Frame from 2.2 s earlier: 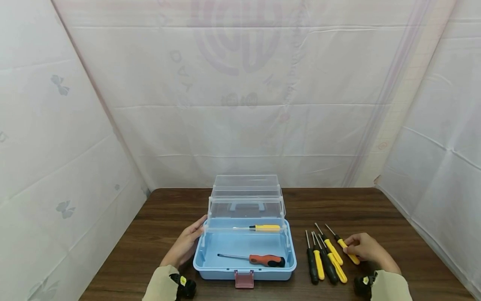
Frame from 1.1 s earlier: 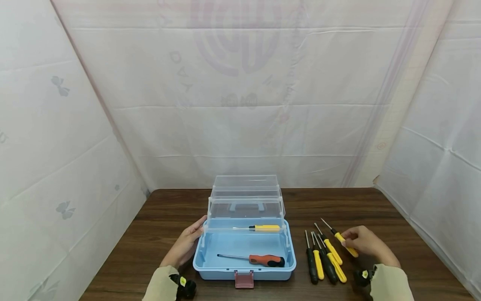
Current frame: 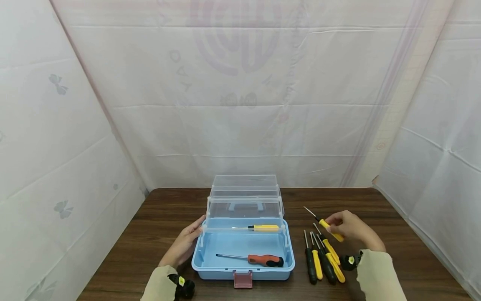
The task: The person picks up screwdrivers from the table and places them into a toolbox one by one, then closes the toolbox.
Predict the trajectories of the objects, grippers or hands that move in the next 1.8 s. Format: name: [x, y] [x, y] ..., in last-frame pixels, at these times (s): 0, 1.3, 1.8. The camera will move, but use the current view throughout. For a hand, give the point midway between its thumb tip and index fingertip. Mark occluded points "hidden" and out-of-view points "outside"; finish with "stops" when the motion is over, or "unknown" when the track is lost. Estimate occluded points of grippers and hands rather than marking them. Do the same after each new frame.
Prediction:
yellow screwdriver with black collar: [325, 224] [300, 215] [289, 214]
right hand: [322, 229] [296, 218] [287, 216]

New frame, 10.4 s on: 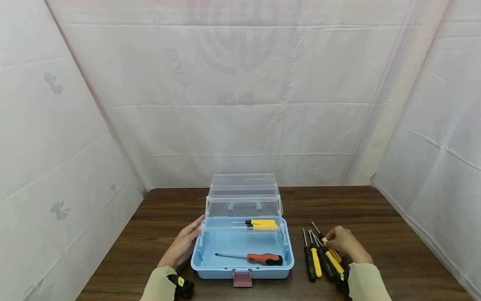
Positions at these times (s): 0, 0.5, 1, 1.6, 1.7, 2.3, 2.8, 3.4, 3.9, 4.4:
yellow screwdriver with black collar: [327, 242] [327, 242] [327, 242] [325, 239] [325, 238] [318, 228] [313, 219] [304, 213] [296, 210] [286, 208]
right hand: [322, 244] [321, 244] [321, 244] [320, 241] [319, 239] [313, 229] [307, 221] [298, 214] [290, 211] [279, 209]

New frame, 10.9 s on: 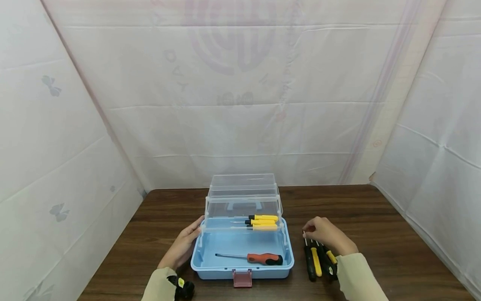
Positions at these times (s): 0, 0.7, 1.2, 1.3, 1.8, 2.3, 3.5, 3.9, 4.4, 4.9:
yellow screwdriver with black collar: [331, 255] [331, 255] [332, 255] [332, 255] [332, 253] [332, 252] [331, 249] [330, 247] [327, 238] [320, 229]
right hand: [299, 236] [316, 245] [322, 251] [323, 253] [325, 254] [326, 254] [325, 251] [325, 248] [320, 241] [314, 232]

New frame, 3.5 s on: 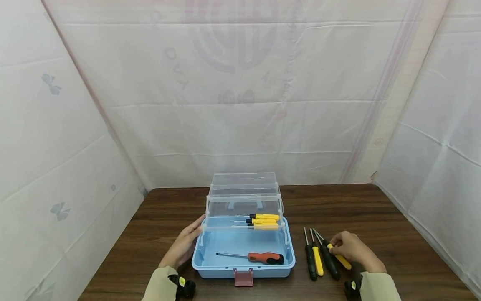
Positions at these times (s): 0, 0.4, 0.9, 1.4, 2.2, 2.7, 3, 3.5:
yellow screwdriver with black collar: [332, 248] [332, 246] [328, 237] [321, 228] [310, 219] [303, 214] [298, 211] [290, 209]
right hand: [326, 250] [326, 248] [321, 240] [315, 231] [304, 221] [297, 216] [292, 213] [284, 211]

